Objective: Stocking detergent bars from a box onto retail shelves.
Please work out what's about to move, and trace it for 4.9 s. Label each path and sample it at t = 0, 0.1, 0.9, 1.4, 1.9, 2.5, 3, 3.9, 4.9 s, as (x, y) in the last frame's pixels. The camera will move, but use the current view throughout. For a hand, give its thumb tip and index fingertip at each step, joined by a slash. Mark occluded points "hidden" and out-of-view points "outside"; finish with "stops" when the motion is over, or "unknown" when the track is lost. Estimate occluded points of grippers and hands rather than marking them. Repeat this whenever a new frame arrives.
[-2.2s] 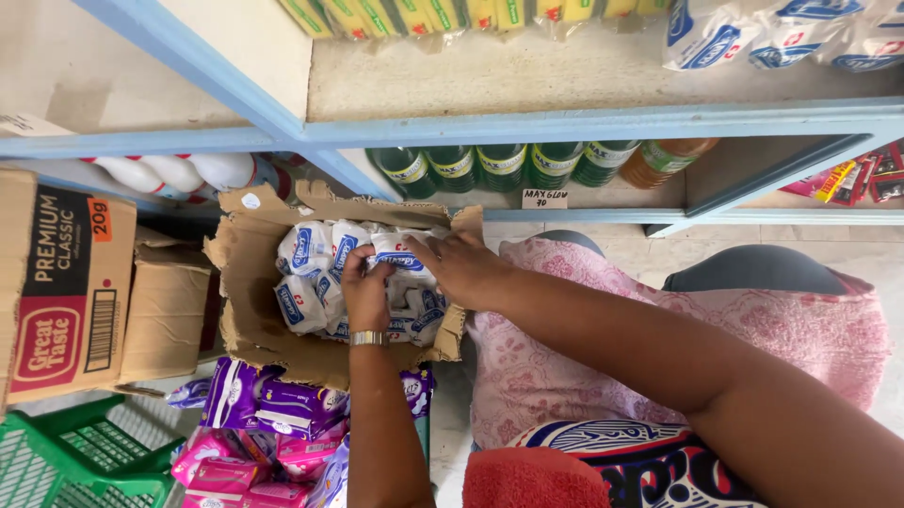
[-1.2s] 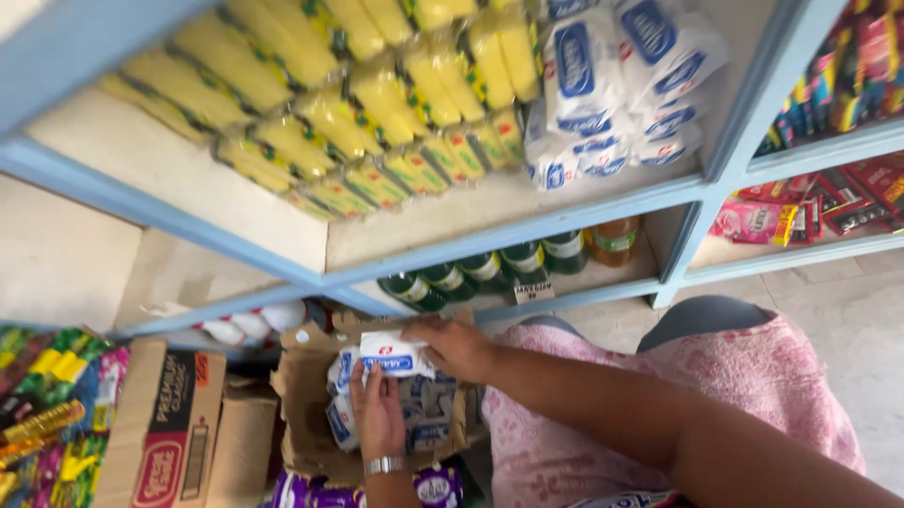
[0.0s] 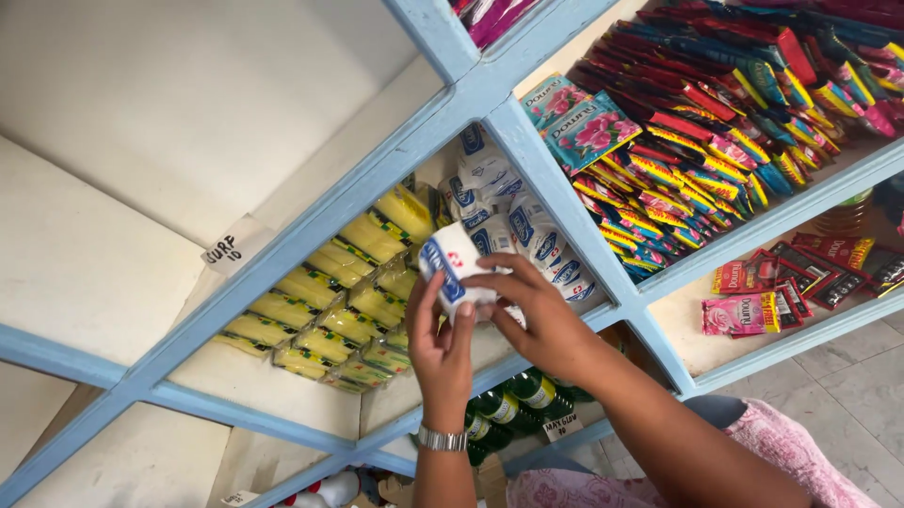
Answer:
white and blue Happy packet: (455, 268) (468, 247) (461, 195) (436, 174) hidden hidden hidden hidden hidden
left hand: (465, 307)/(438, 277) (477, 284)/(454, 253) (473, 230)/(468, 195) (450, 195)/(444, 177) (465, 169)/(450, 169) (472, 160)/(462, 155) (472, 202)/(461, 159) (414, 325)/(372, 303) (486, 487)/(481, 475)
right hand: (485, 315)/(465, 288) (499, 294)/(479, 262) (504, 265)/(489, 222) (506, 259)/(483, 219) (483, 204)/(470, 170) (481, 192)/(474, 153) (503, 250)/(473, 197) (512, 437)/(483, 424) (534, 465)/(502, 456)

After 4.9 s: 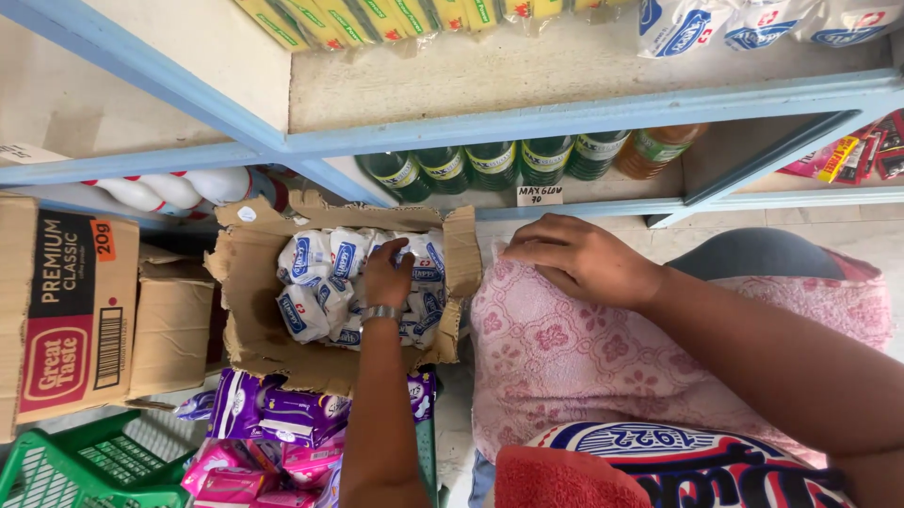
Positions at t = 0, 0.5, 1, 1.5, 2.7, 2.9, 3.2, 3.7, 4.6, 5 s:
white and blue Happy packet: hidden hidden (443, 250) (428, 241) (446, 251) (450, 246) (450, 236) (449, 219) outside outside
left hand: (410, 254)/(404, 240) (460, 260)/(427, 231) (464, 264)/(439, 229) (428, 254)/(418, 239) (398, 245)/(405, 251) (395, 246)/(402, 243) (413, 258)/(398, 239) (394, 251)/(370, 230) outside outside
right hand: (539, 272)/(505, 254) (535, 274)/(501, 259) (504, 267)/(475, 255) (479, 274)/(465, 241) (480, 229)/(477, 217) (490, 218)/(479, 208) (489, 205)/(484, 198) (496, 203)/(492, 170) outside outside

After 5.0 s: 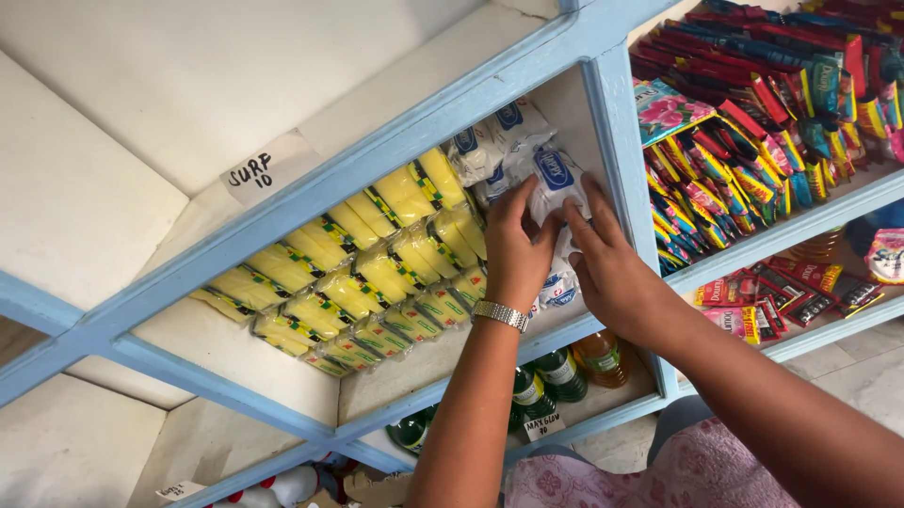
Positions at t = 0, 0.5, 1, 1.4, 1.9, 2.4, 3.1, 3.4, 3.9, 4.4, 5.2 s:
white and blue Happy packet: hidden hidden hidden hidden hidden (471, 503) (423, 492) (421, 475) (412, 451) (398, 432) (457, 301)
left hand: (556, 214)/(534, 176) (565, 209)/(547, 169) (508, 303)/(495, 265) (445, 465)/(443, 446) outside outside outside/(412, 490) (415, 492)/(399, 469) (410, 471)/(395, 465) (422, 467)/(384, 437) (474, 351)/(445, 322)
right hand: (576, 258)/(568, 202) (586, 254)/(573, 195) (543, 346)/(507, 300) (498, 473)/(455, 452) outside outside (469, 501)/(443, 469) (447, 489)/(431, 450) (442, 457)/(436, 439) (442, 445)/(422, 430) (494, 331)/(491, 317)

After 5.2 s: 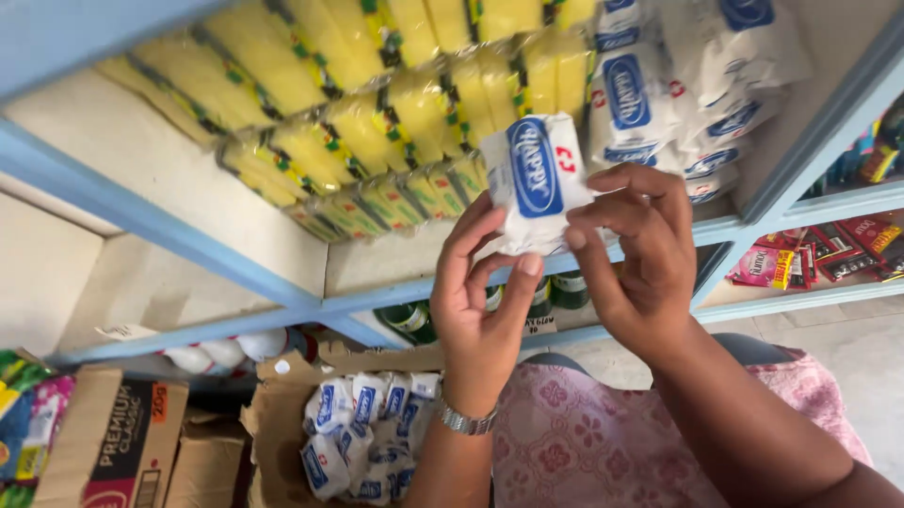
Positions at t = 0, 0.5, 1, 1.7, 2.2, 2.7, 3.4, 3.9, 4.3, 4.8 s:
white and blue Happy packet: (537, 181) (622, 80) (633, 79) (615, 44) (611, 56) stops
white and blue Happy packet: hidden hidden hidden hidden hidden hidden (341, 395) (341, 395) (357, 388) (372, 383)
left hand: (532, 257)/(495, 209) (601, 158)/(587, 118) (600, 146)/(596, 94) (619, 113)/(625, 52) (546, 230)/(542, 182) (324, 375)/(320, 360) (359, 415)/(318, 415) (359, 406)/(333, 404) (405, 422)/(368, 395) (420, 393)/(363, 368)
right hand: (567, 234)/(573, 214) (648, 157)/(650, 106) (631, 179)/(644, 110) (631, 173)/(634, 103) (608, 217)/(602, 172) (404, 386)/(370, 377) (431, 438)/(404, 423) (427, 428)/(404, 411) (426, 424)/(404, 405) (415, 396)/(407, 346)

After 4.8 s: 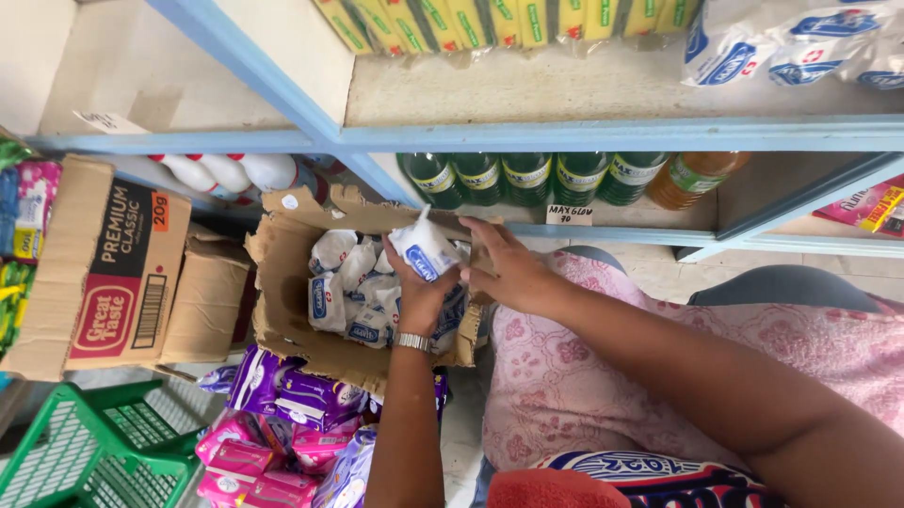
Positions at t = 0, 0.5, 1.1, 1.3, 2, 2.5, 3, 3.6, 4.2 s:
white and blue Happy packet: (425, 250) (466, 249) (688, 135) outside hidden hidden hidden outside outside
left hand: (461, 271)/(399, 232) (443, 256)/(438, 223) (506, 193)/(469, 162) (601, 139)/(553, 77) outside unknown
right hand: (464, 274)/(463, 216) (460, 263)/(466, 216) (597, 171)/(593, 119) (769, 119)/(806, 31) outside outside outside outside outside

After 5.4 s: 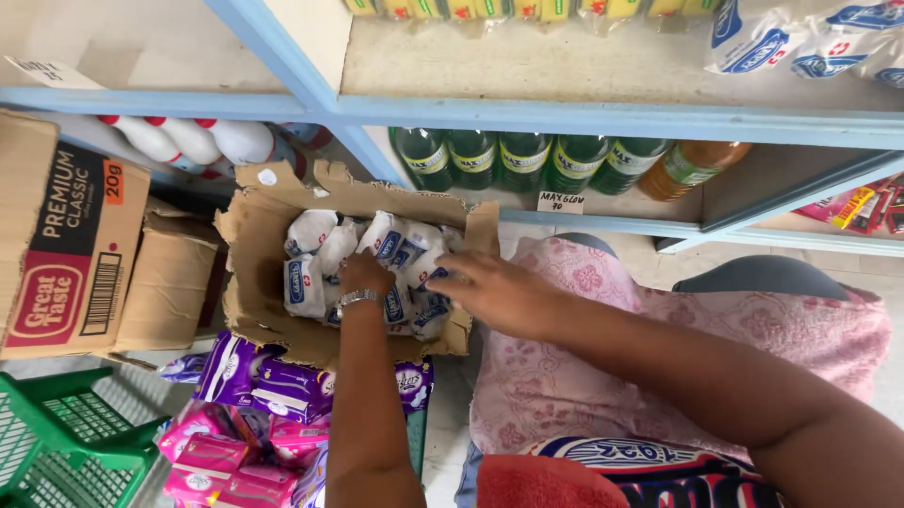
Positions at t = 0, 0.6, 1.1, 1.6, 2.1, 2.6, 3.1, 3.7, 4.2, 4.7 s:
white and blue Happy packet: hidden (424, 271) (412, 222) (587, 99) (649, 92) (786, 77) hidden hidden outside outside
left hand: (390, 276)/(370, 250) (433, 289)/(407, 262) (416, 231)/(383, 215) (570, 128)/(525, 88) (613, 145)/(575, 117) (694, 164)/(647, 119) outside unknown
right hand: (456, 309)/(430, 291) (470, 317)/(455, 301) (479, 248)/(466, 196) (634, 159)/(674, 86) (706, 166)/(734, 117) (844, 181)/(899, 122) unknown

